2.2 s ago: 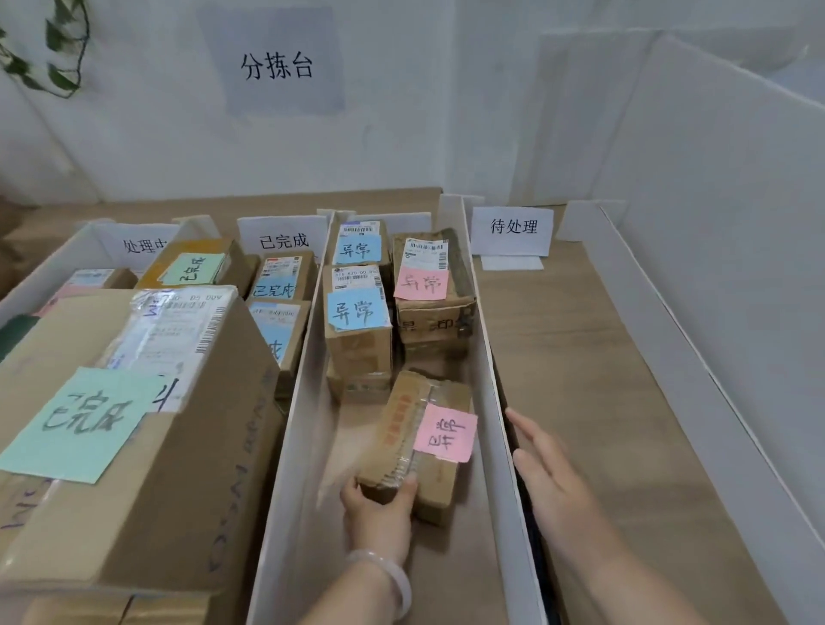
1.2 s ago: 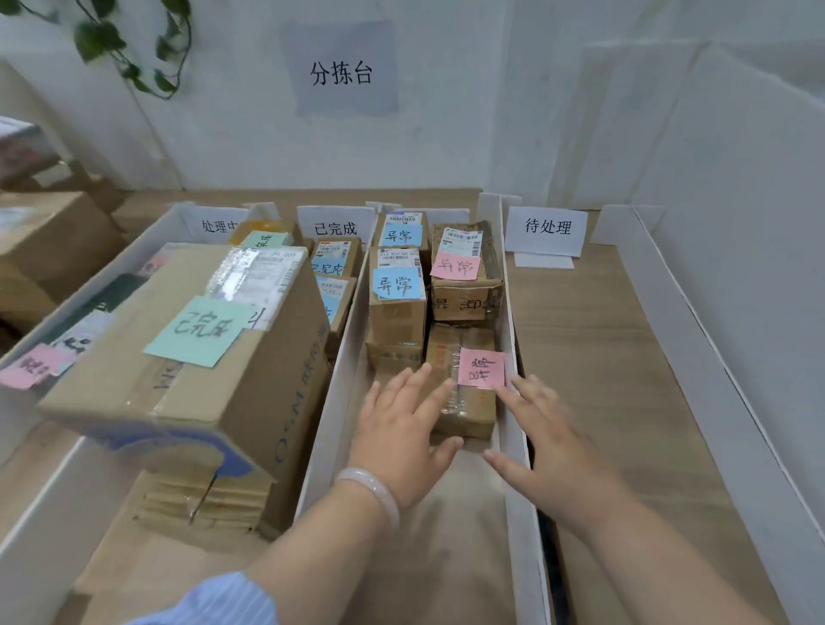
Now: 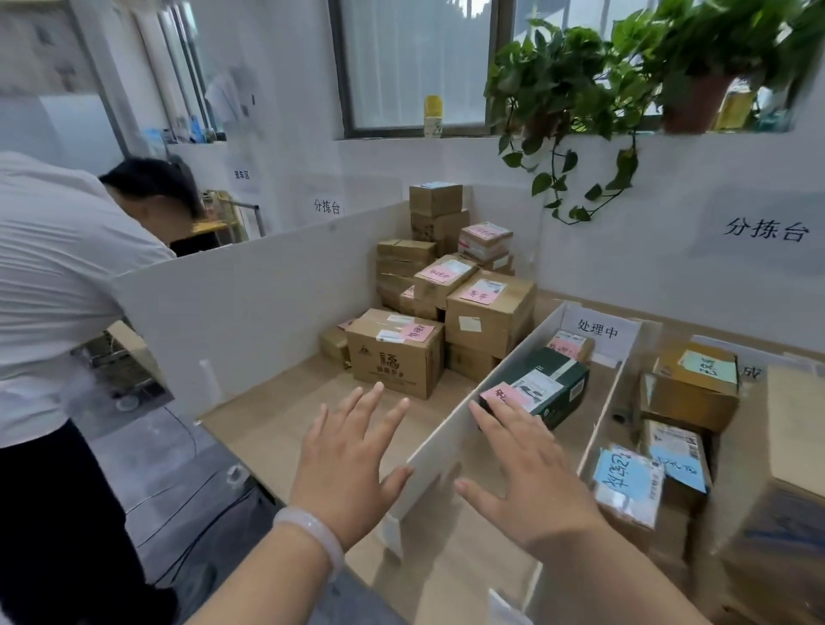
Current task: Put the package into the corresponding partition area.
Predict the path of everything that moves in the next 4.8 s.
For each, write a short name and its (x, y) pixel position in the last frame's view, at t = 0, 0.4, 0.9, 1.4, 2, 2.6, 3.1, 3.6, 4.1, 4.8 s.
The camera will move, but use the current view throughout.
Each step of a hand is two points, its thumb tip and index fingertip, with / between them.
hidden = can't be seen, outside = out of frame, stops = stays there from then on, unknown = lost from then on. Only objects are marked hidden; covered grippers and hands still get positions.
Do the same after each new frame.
small oblong box with pink 处理中 note: (445, 280) (445, 280) (445, 280) (445, 280) (440, 266) (455, 296) (516, 359) (540, 345) (572, 313) (569, 326)
left hand: (409, 482)/(402, 411) (389, 375)/(384, 345) (387, 312)/(389, 285) (408, 285)/(411, 264) (425, 271)/(429, 256) (433, 309)/(436, 275) (488, 370)/(499, 337) (526, 348)/(527, 330) (563, 308)/(558, 297) (562, 329)/(556, 318)
right hand: (454, 469)/(475, 389) (426, 365)/(441, 319) (408, 320)/(429, 292) (415, 287)/(435, 271) (430, 271)/(446, 261) (444, 312)/(454, 294) (508, 378)/(521, 358) (548, 348)/(560, 334) (576, 331)/(583, 317) (566, 347)/(576, 336)

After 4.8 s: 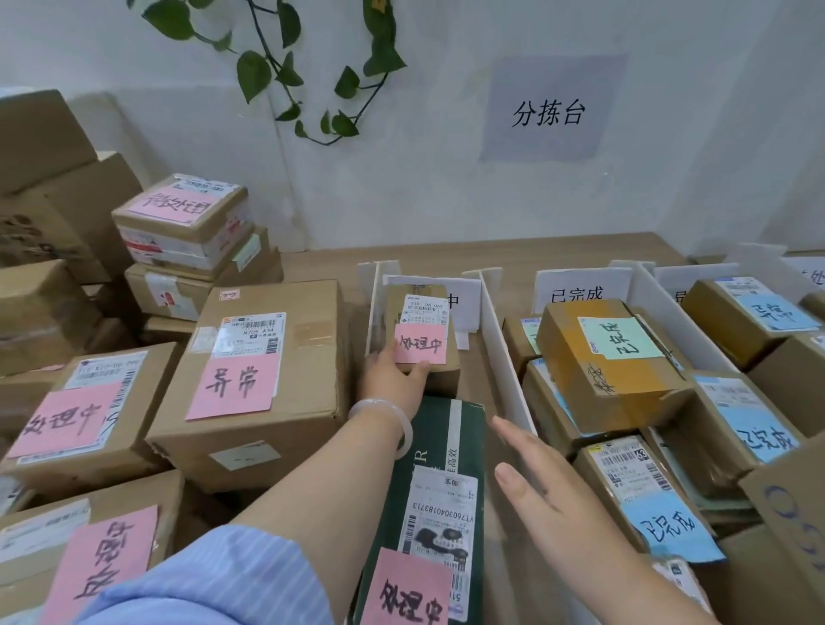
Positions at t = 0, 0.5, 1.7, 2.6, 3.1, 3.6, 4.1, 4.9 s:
large box with pink 异常 note: (255, 380) (255, 380) (251, 372) hidden hidden hidden hidden outside
left hand: (422, 359)/(399, 335) (374, 471)/(365, 389) (212, 439)/(147, 372) unknown
right hand: (498, 460)/(492, 411) (443, 483)/(449, 410) (321, 461)/(357, 371) unknown

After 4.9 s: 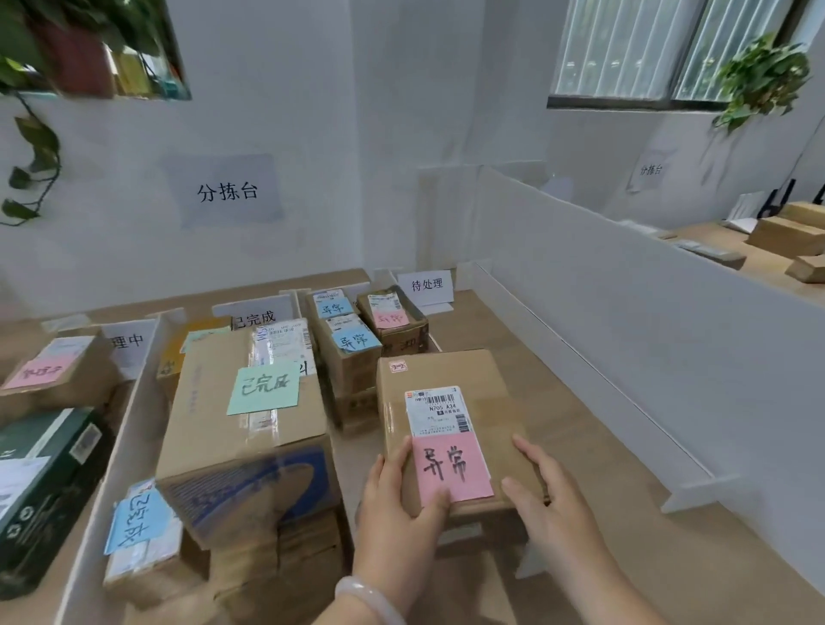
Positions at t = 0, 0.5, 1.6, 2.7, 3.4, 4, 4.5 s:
large box with pink 异常 note: (455, 432) (444, 413) (419, 470) (411, 488) stops
left hand: (443, 483)/(408, 433) (432, 446)/(403, 410) (412, 513)/(379, 468) outside unknown
right hand: (503, 483)/(509, 437) (489, 431)/(484, 400) (462, 501)/(453, 461) outside outside outside outside

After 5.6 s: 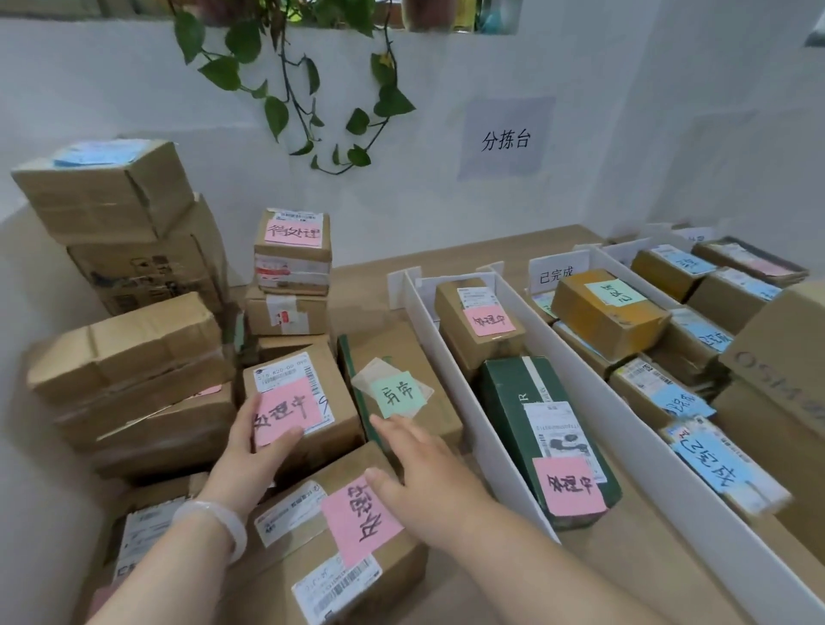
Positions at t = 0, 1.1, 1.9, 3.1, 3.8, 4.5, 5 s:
square box with pink 处理中 note: (299, 407) (479, 420) (710, 554) (656, 526) (674, 524) stops
large printed carton with pink 处理中 note: (329, 548) (329, 548) (329, 548) (329, 548) (329, 548) (329, 548) (312, 565)
left hand: (295, 426)/(258, 390) (499, 470)/(431, 393) (778, 615)/(693, 527) (711, 580)/(638, 508) (725, 571)/(656, 496) outside/(332, 607) outside/(219, 597)
right hand: (366, 463)/(372, 406) (583, 510)/(592, 424) outside (816, 607)/(775, 548) (808, 594)/(768, 517) outside/(481, 541) (387, 571)/(390, 502)

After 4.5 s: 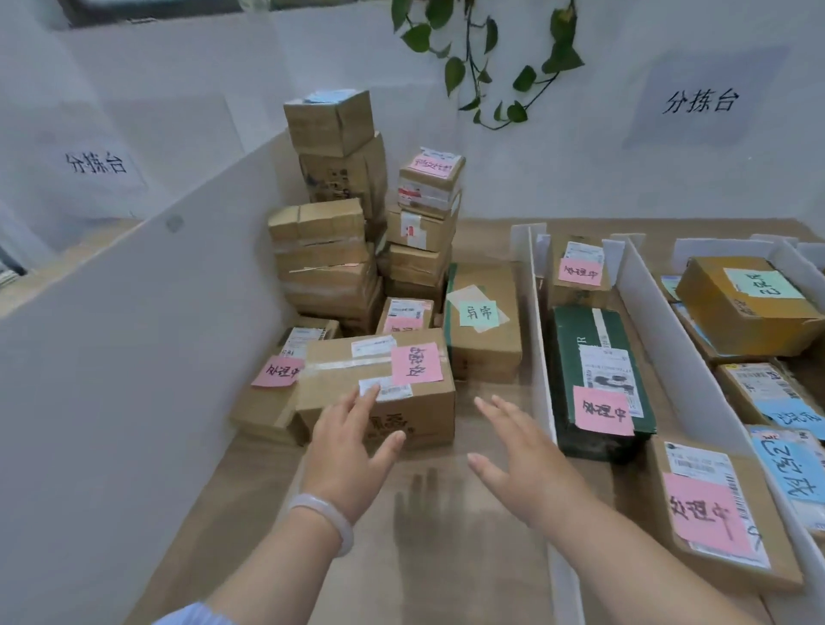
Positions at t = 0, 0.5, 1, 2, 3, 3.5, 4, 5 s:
large printed carton with pink 处理中 note: (378, 387) (381, 388) (393, 409) (390, 423) (694, 507) (644, 517) (637, 552) (630, 522)
left hand: (398, 428)/(372, 379) (341, 399)/(324, 368) (332, 410)/(335, 370) (362, 490)/(348, 414) outside/(681, 497) outside/(635, 513) outside/(625, 520) (473, 501)/(452, 434)
right hand: (468, 447)/(477, 390) (414, 391)/(433, 359) (447, 397)/(466, 376) (396, 477)/(428, 416) (799, 607)/outside (740, 610)/(751, 523) (718, 615)/(725, 543) (536, 496)/(548, 428)

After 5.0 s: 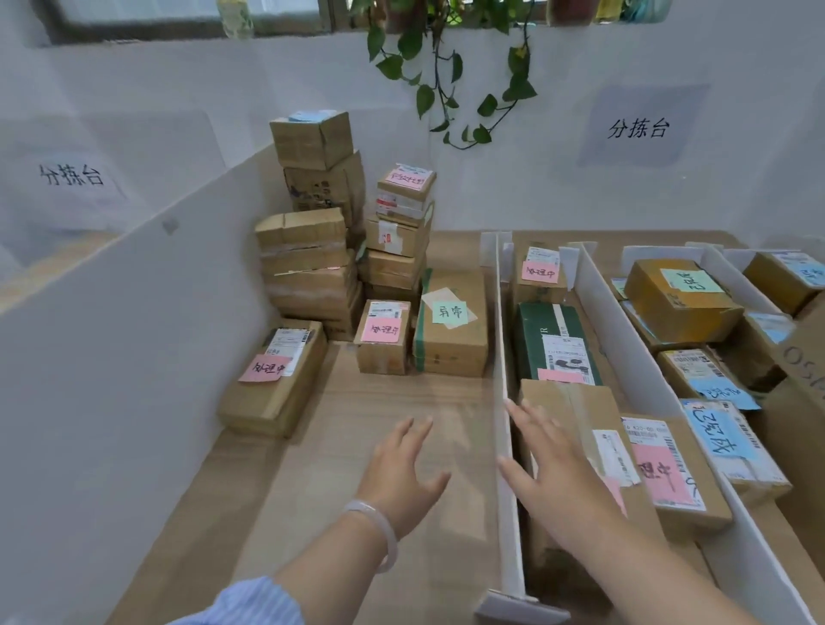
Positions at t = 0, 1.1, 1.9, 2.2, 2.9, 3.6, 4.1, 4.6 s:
long flat box with pink 处理中 note: (273, 376) (286, 379) (329, 359) (410, 359) (613, 354) (578, 320) (566, 326) (566, 326)
left hand: (447, 464)/(427, 409) (277, 409)/(269, 385) (315, 409)/(305, 359) (389, 421)/(381, 351) (629, 415)/(606, 350) (575, 352)/(562, 314) (524, 361)/(503, 319) (341, 319)/(320, 286)
right hand: (499, 449)/(508, 393) (296, 405)/(305, 371) (324, 410)/(340, 367) (424, 422)/(434, 372) (665, 413)/(682, 364) (633, 363)/(639, 330) (572, 360)/(576, 319) (402, 327)/(410, 285)

